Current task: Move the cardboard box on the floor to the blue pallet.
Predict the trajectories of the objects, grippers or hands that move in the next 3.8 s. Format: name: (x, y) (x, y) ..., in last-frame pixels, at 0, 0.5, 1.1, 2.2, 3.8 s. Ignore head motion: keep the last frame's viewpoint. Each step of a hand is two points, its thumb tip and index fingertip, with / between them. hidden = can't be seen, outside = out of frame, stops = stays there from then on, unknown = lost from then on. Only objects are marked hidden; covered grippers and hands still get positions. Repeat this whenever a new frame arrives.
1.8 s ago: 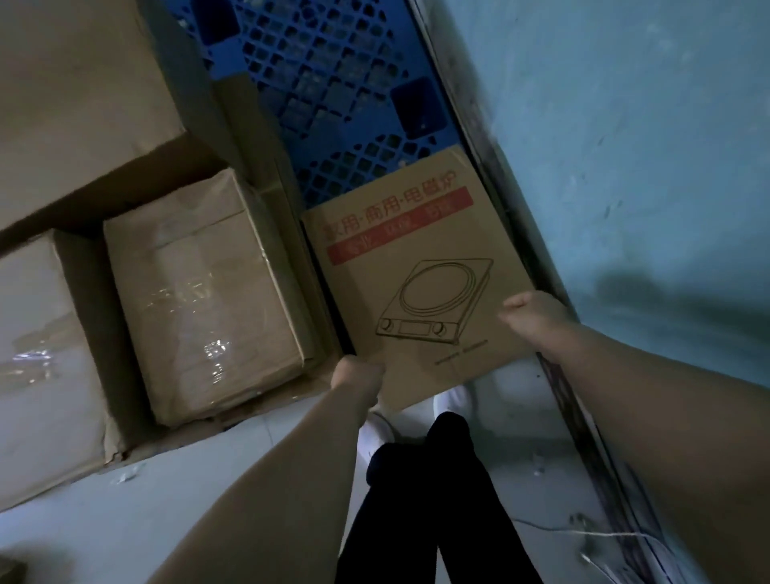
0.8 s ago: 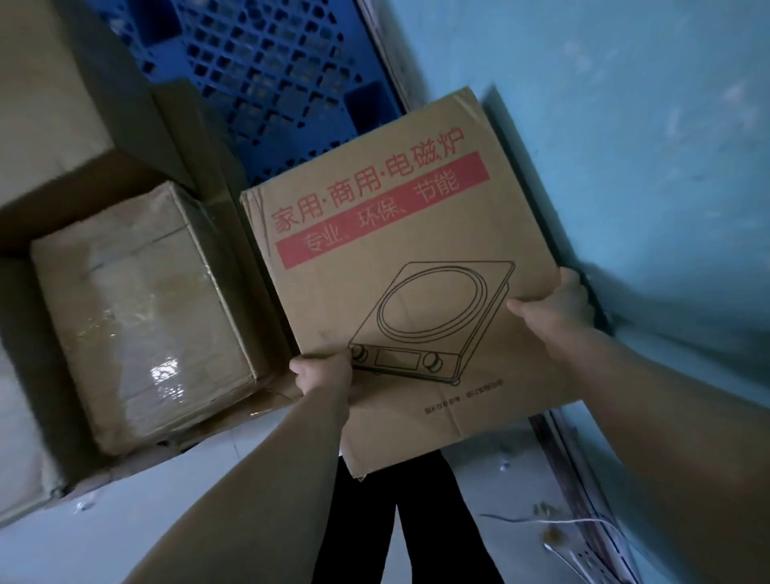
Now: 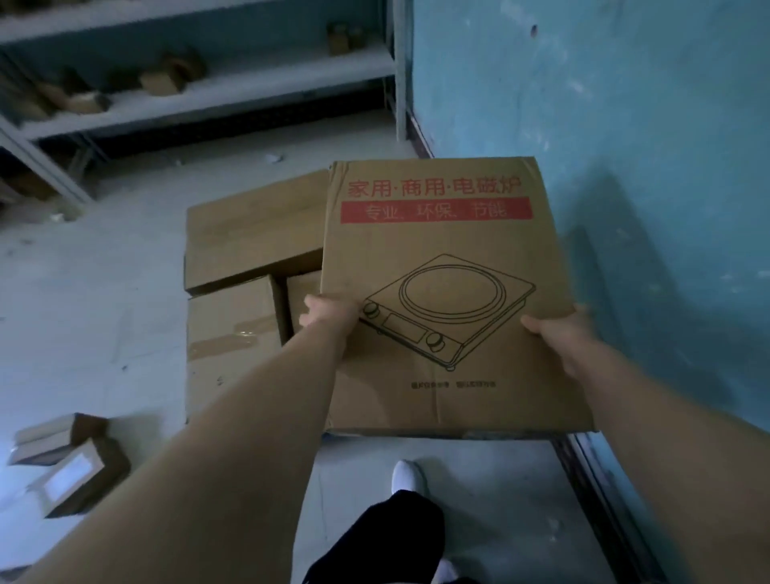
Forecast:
large induction cooker box with red print: (445, 293) (237, 340) (68, 294) (166, 158) (230, 183)
left hand: (360, 302)/(318, 300) (107, 359)/(86, 352) outside (142, 129)/(149, 118) (223, 175)/(242, 157)
right hand: (519, 317)/(564, 311) (302, 358)/(366, 339) (130, 306)/(187, 304) (173, 198)/(201, 215) (205, 236)/(232, 255)

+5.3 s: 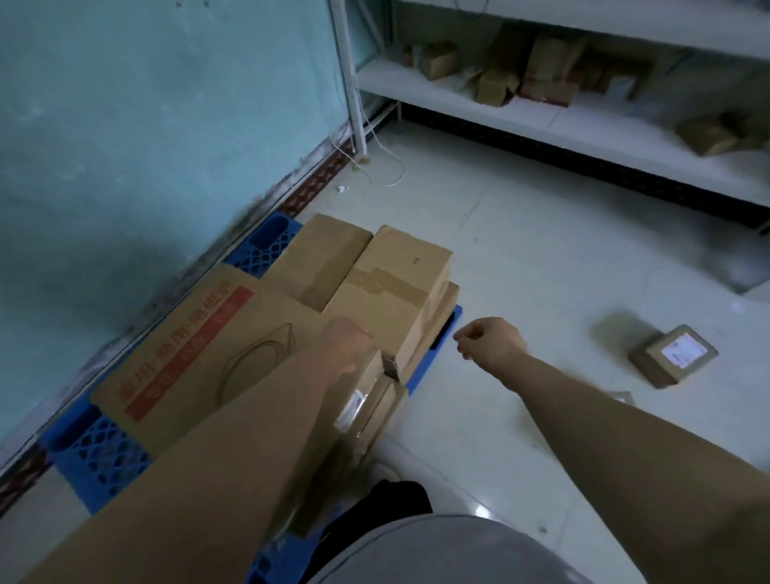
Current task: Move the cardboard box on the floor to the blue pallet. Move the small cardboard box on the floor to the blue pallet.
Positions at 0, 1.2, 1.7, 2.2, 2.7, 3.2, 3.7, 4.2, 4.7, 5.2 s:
small cardboard box with white label: (598, 416) (598, 416) (598, 416) (602, 411) (591, 375) (584, 296) (509, 275) (364, 225) (310, 229) (299, 250)
small plain cardboard box: hidden (636, 465) (636, 465) (640, 474) (676, 420) (690, 322) (622, 236) (454, 178) (359, 154) (328, 198)
left hand: (368, 340)/(374, 337) (668, 392)/(654, 382) (601, 426)/(602, 398) (590, 439)/(592, 389) (617, 405)/(572, 349) (645, 325)/(555, 282) (583, 292)/(472, 281) (424, 211)/(330, 239) (348, 208)/(287, 243) (329, 230)/(280, 259)
right hand: (465, 339)/(454, 339) outside/(753, 459) (651, 481)/(651, 447) (642, 503)/(652, 459) (656, 420)/(711, 426) (666, 332)/(718, 313) (612, 252)/(641, 213) (448, 188)/(471, 155) (357, 166)/(363, 146) (327, 199)/(335, 191)

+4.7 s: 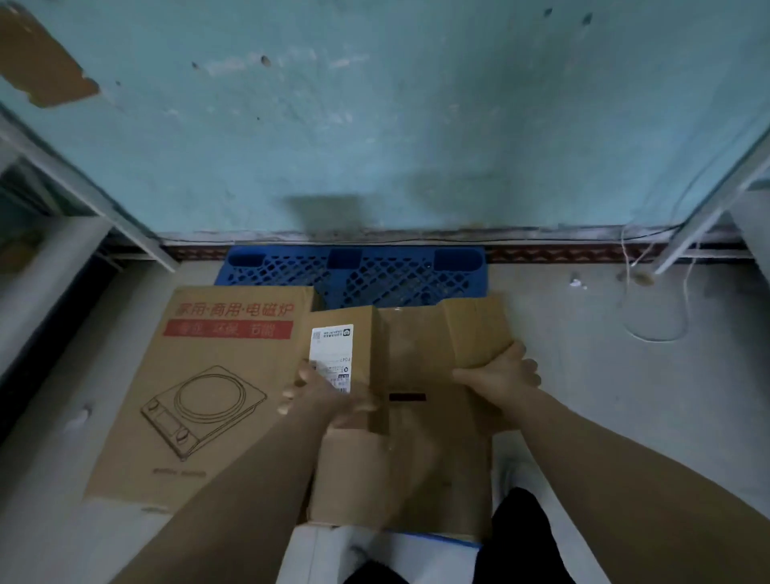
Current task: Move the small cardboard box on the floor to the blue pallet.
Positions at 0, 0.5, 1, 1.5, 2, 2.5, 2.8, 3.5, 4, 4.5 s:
small cardboard box with white label: (343, 364) (370, 342) (363, 348) (350, 349) stops
small plain cardboard box: (479, 355) (447, 332) (423, 343) (409, 346) stops
left hand: (375, 399)/(296, 361) (401, 362)/(339, 336) (390, 370)/(352, 343) (356, 375)/(348, 347) (353, 346)/(365, 341) (399, 371)/(405, 363) (442, 403)/(454, 400) outside unknown
right hand: (447, 370)/(517, 343) (437, 334)/(479, 324) (432, 345)/(449, 333) (417, 350)/(435, 338) (438, 349)/(432, 348) (477, 389)/(469, 393) (515, 470)/(508, 459) outside unknown

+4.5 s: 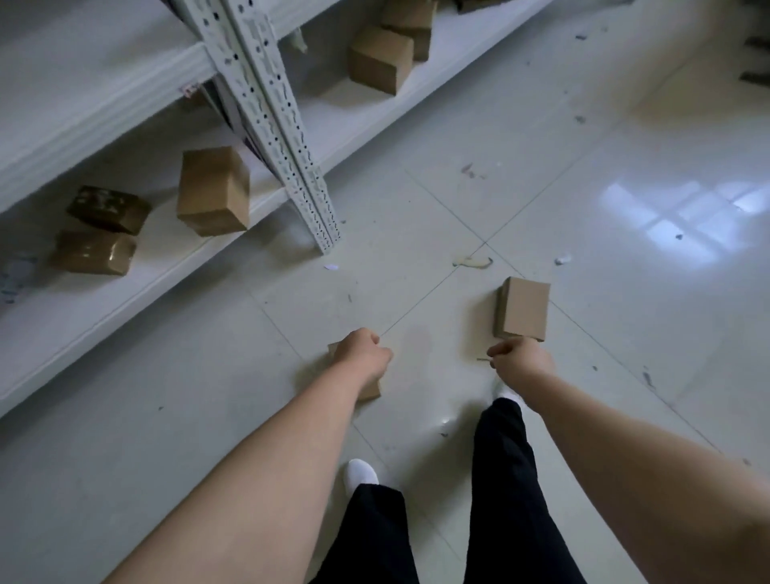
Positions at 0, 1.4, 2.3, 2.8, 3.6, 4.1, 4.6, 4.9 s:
small cardboard box with white label: (355, 373) (355, 373) (356, 370) (317, 435) outside outside outside outside
small plain cardboard box: (522, 308) (520, 304) (400, 339) (360, 360) outside outside outside outside
left hand: (384, 352)/(378, 348) (455, 317)/(448, 312) (383, 373)/(336, 376) (350, 408)/(289, 464) outside outside outside outside
right hand: (504, 358)/(485, 352) (493, 322)/(537, 306) (399, 370)/(411, 324) (370, 405)/(364, 327) outside outside outside outside

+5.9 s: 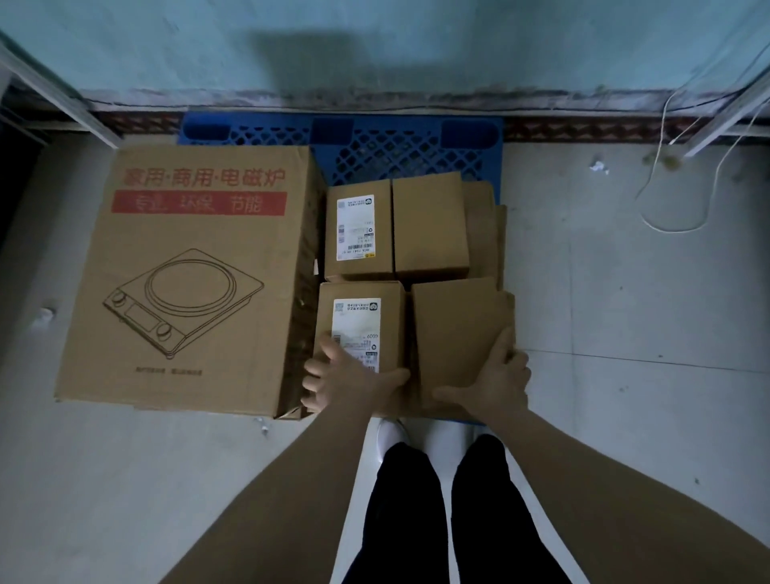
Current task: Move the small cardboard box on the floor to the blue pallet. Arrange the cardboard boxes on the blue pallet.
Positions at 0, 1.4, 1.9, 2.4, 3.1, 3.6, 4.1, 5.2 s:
large induction cooker box with red print: (190, 279) (190, 279) (190, 279) (190, 279) (211, 282) (207, 288) stops
small plain cardboard box: (461, 343) (440, 346) stops
left hand: (405, 372)/(322, 338) (265, 345)/(271, 324) (117, 463)/(108, 441) (57, 385)/(51, 356) (118, 390)/(79, 336) (138, 375)/(154, 353) outside outside
right hand: (431, 389)/(512, 328) (415, 366)/(419, 348) (338, 464)/(342, 429) (230, 398)/(258, 355) (239, 407)/(268, 357) (240, 437)/(255, 419) outside outside

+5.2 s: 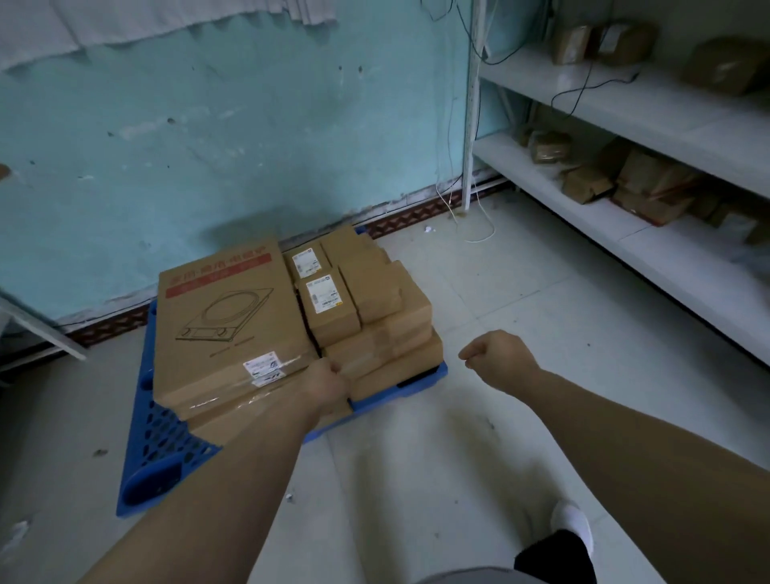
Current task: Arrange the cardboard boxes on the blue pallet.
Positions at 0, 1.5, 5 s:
left hand: (344, 377)/(345, 371) (409, 218)/(403, 228) (434, 291)/(434, 303)
right hand: (472, 357)/(460, 356) (443, 180)/(440, 186) (389, 264)/(389, 268)

